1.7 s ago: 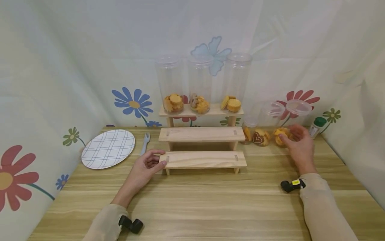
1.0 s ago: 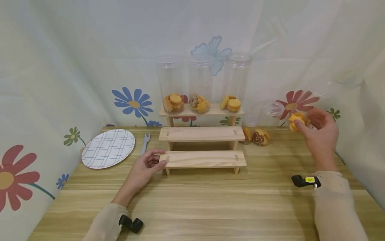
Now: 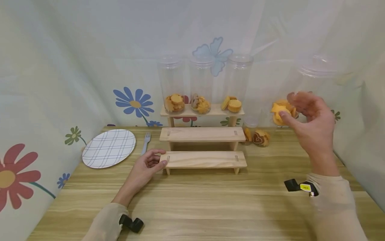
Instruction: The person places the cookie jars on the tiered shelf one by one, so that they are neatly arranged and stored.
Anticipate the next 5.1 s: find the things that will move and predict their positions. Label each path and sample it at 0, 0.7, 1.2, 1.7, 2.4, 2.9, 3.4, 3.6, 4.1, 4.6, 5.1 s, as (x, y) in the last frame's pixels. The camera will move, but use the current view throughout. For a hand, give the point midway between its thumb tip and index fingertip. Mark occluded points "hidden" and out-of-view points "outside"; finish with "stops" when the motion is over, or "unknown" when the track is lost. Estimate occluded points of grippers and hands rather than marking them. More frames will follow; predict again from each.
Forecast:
clear jar of yellow cookies: (300, 93) (233, 97) (203, 103) (179, 106) (172, 113) stops
right hand: (281, 105) (226, 110) (198, 115) (178, 117) (169, 123) (169, 123) (168, 123) (168, 123) (169, 124) (181, 122) (203, 117)

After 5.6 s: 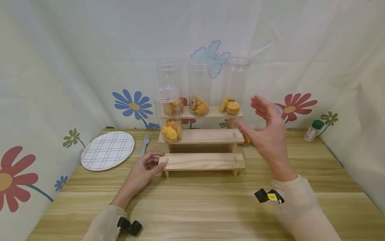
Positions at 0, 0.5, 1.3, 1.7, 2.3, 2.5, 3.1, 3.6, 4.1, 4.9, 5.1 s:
clear jar with brown heart cookie: (266, 127) (266, 127) (266, 127) (266, 127) (266, 127) (266, 127) (265, 126) (270, 125) (280, 112) (279, 100) (269, 100)
right hand: (239, 110) (274, 103) (272, 114) (268, 118) (261, 127) (260, 128) (259, 129) (263, 126) (270, 116) (269, 106) (260, 106)

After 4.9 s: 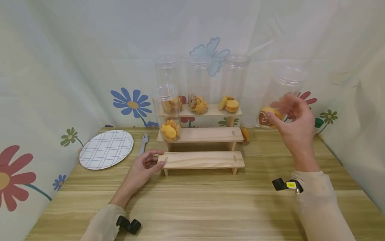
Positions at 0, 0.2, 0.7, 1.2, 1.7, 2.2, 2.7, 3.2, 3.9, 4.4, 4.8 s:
clear jar with brown heart cookie: (279, 98) (269, 98) (237, 101) (209, 109) (200, 113) stops
right hand: (269, 104) (260, 105) (231, 106) (204, 114) (196, 118) (195, 119) (196, 119) (196, 119) (222, 115) (247, 107) (250, 112)

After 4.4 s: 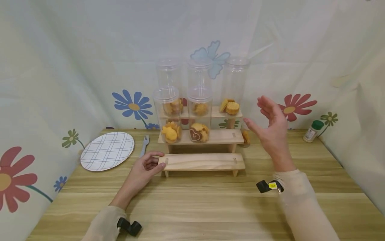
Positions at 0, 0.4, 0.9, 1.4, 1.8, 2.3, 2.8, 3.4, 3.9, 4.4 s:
small clear jar of orange cookies: (247, 135) (247, 135) (247, 135) (248, 133) (247, 134) (247, 134) (254, 130) (262, 115) (259, 112) (242, 118)
right hand: (247, 109) (251, 114) (249, 122) (245, 128) (243, 130) (244, 131) (251, 126) (258, 113) (253, 110) (239, 116)

